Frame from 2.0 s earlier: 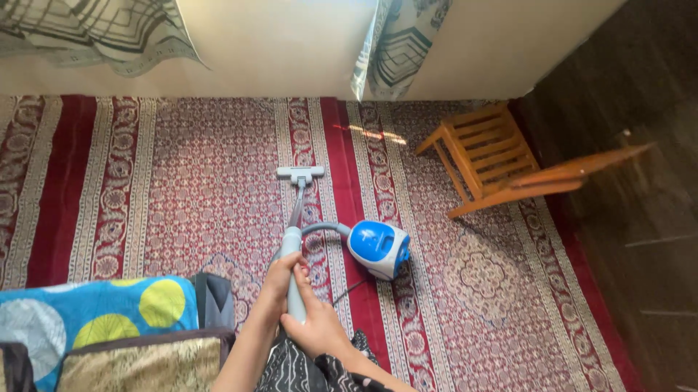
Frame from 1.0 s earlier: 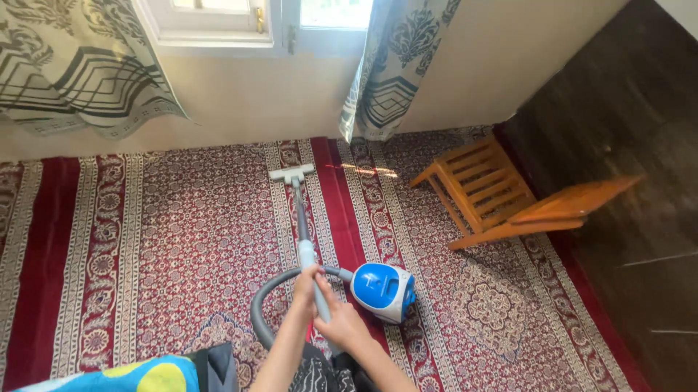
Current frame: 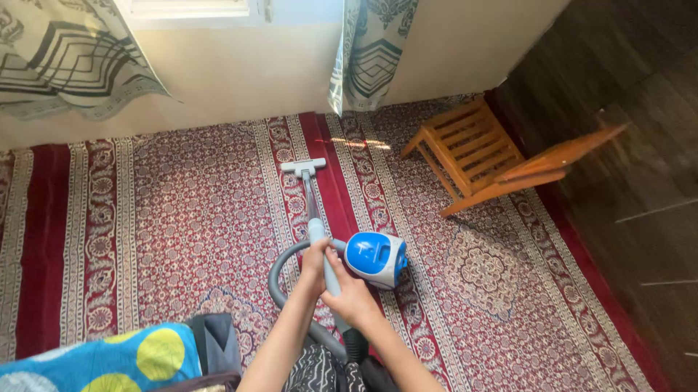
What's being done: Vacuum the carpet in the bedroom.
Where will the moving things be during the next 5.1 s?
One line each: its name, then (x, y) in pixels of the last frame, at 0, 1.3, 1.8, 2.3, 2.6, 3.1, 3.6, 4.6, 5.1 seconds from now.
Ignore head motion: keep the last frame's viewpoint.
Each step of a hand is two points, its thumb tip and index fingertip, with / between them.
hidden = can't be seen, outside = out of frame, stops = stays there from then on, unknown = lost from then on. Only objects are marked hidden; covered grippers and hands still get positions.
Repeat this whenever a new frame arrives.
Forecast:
grey vacuum cleaner wand with floor nozzle: (314, 216) (324, 281) (341, 308) (301, 208) (289, 161) (310, 234) (327, 360) (278, 206) (273, 229)
left hand: (329, 240)/(331, 245) (330, 306)/(333, 311) (360, 331)/(360, 335) (315, 240)/(317, 245) (301, 192)/(302, 197) (323, 258)/(325, 262) (344, 368)/(345, 371) (289, 236)/(290, 240) (283, 261)/(284, 266)
right hand: (322, 292)/(332, 245) (339, 385)/(337, 326) outside/(369, 366) (320, 304)/(317, 254) (298, 240)/(300, 194) (323, 333)/(329, 276) outside (294, 300)/(294, 247) (287, 333)/(288, 276)

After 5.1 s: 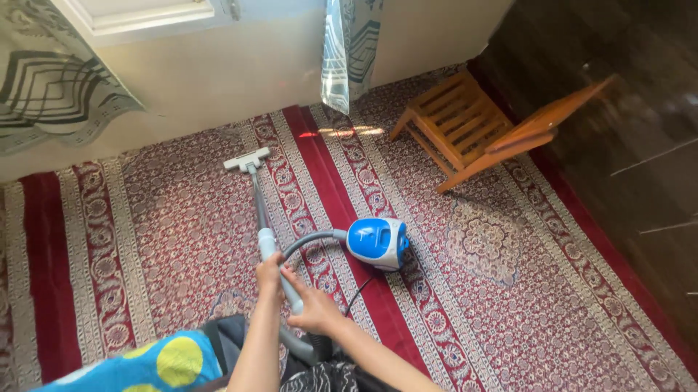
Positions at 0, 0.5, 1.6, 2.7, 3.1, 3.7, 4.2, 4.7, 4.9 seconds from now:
grey vacuum cleaner wand with floor nozzle: (264, 222) (285, 346) (194, 223) (265, 364) (247, 340) (194, 253) (197, 260) (250, 351) (265, 368)
left hand: (281, 253)/(283, 257) (304, 363)/(304, 366) (219, 251)/(220, 255) (301, 367)/(298, 374) (287, 356)/(287, 361) (242, 281)/(240, 284) (244, 284)/(245, 287) (289, 350)/(291, 353) (302, 366)/(306, 369)
right hand: (291, 321)/(284, 266) outside (218, 318)/(212, 262) outside outside/(290, 385) (237, 338)/(226, 296) (239, 340)/(234, 299) outside/(300, 389) outside

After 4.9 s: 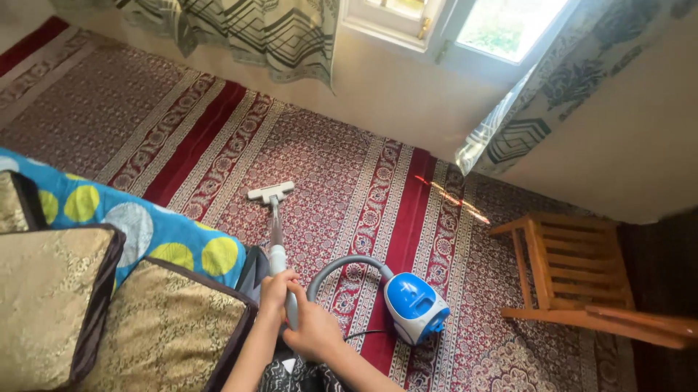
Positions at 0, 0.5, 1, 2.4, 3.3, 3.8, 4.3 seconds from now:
grey vacuum cleaner wand with floor nozzle: (277, 242) (265, 172) (243, 99) (355, 222) (251, 196) (380, 253) (315, 255)
left hand: (293, 273)/(294, 279) (290, 206)/(291, 209) (269, 130)/(269, 134) (386, 224)/(392, 228) (271, 211)/(274, 214) (397, 255)/(397, 258) (340, 268)/(339, 269)
right hand: (290, 329)/(292, 282) (284, 235)/(286, 202) (252, 146)/(264, 121) (465, 240)/(434, 222) (326, 205)/(293, 189) (527, 297)/(477, 264) (435, 301)/(404, 281)

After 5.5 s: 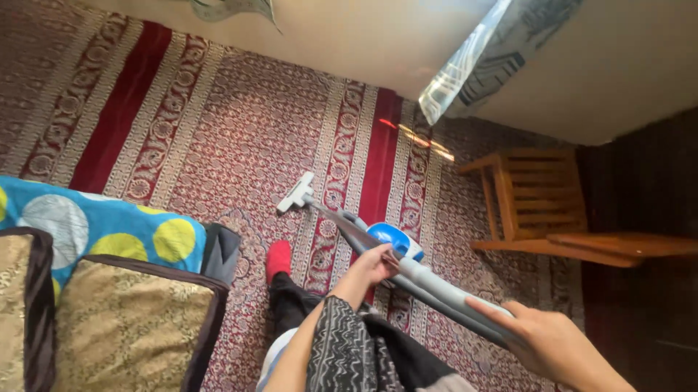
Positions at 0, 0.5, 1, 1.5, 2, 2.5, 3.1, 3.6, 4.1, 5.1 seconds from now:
grey vacuum cleaner wand with floor nozzle: (369, 243) (337, 222) (243, 109) (289, 190) (336, 245) (308, 147) (303, 122) (298, 238) (297, 206) (281, 170)
left hand: (393, 243)/(395, 251) (343, 229)/(350, 231) (251, 174)/(259, 168) (305, 201)/(308, 201) (353, 252)/(346, 251) (305, 179)/(305, 181) (285, 169)/(290, 167) (270, 223)/(273, 210) (279, 213)/(265, 184) (267, 199)/(266, 183)
right hand: (504, 340)/(463, 295) (429, 305)/(401, 273) (298, 166)/(269, 135) (358, 256)/(327, 230) (363, 360)/(370, 318) (310, 207)/(317, 180) (307, 181)/(323, 153) (296, 302)/(316, 264) (292, 268)/(308, 233) (274, 227)/(287, 197)

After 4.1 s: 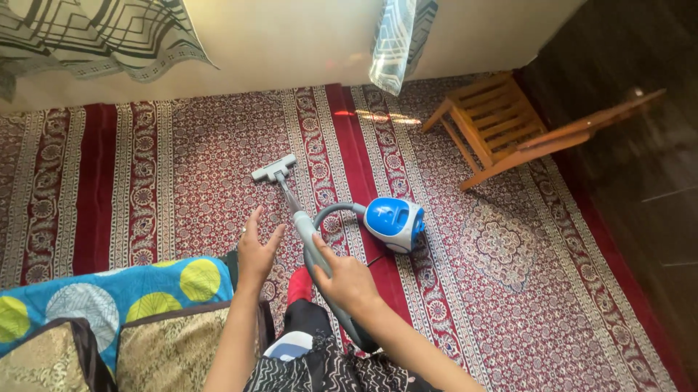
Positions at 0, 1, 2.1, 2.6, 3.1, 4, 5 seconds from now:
grey vacuum cleaner wand with floor nozzle: (298, 211) (267, 190) (309, 186) (299, 159) (337, 253) (331, 157) (342, 251)
left hand: (283, 227)/(258, 207) (265, 223)/(257, 210) (324, 229)/(319, 224) (314, 195)/(315, 198) (356, 294)/(358, 301) (342, 199)/(343, 202) (355, 298)/(350, 297)
right hand: (317, 269)/(318, 231) (282, 244)/(283, 212) (313, 259)/(322, 231) (305, 224)/(307, 191) (340, 346)/(354, 303) (327, 222)/(337, 192) (345, 357)/(364, 309)

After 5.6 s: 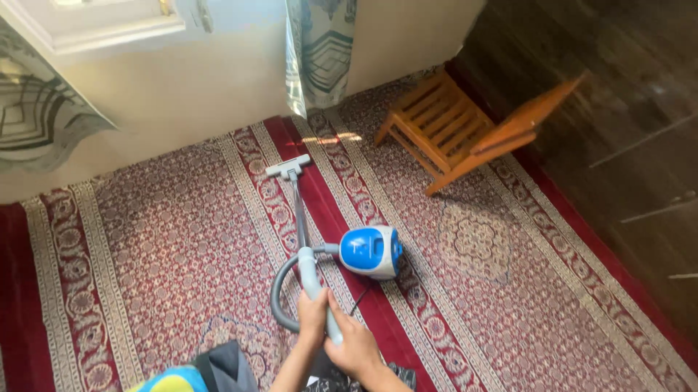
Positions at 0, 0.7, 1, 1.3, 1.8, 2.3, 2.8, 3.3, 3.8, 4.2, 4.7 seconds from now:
grey vacuum cleaner wand with floor nozzle: (303, 241) (290, 191) (303, 253) (315, 307) (317, 303) (317, 304) (311, 300) (283, 220) (309, 252) (378, 321) (351, 301)
left hand: (325, 286)/(324, 291) (316, 235)/(314, 239) (331, 299)/(329, 303) (342, 347)/(343, 353) (337, 325)/(339, 333) (337, 332)/(339, 338) (332, 336)/(332, 338) (306, 252)/(305, 255) (325, 282)/(331, 285) (413, 312)/(419, 316) (372, 283)/(380, 285)
right hand: (326, 337)/(333, 286) (303, 272)/(322, 231) (331, 356)/(341, 302) outside/(356, 352) outside/(350, 336) outside/(352, 338) outside/(344, 350) (318, 298)/(311, 252) (364, 345)/(348, 291) outside/(487, 366) (473, 305)/(436, 300)

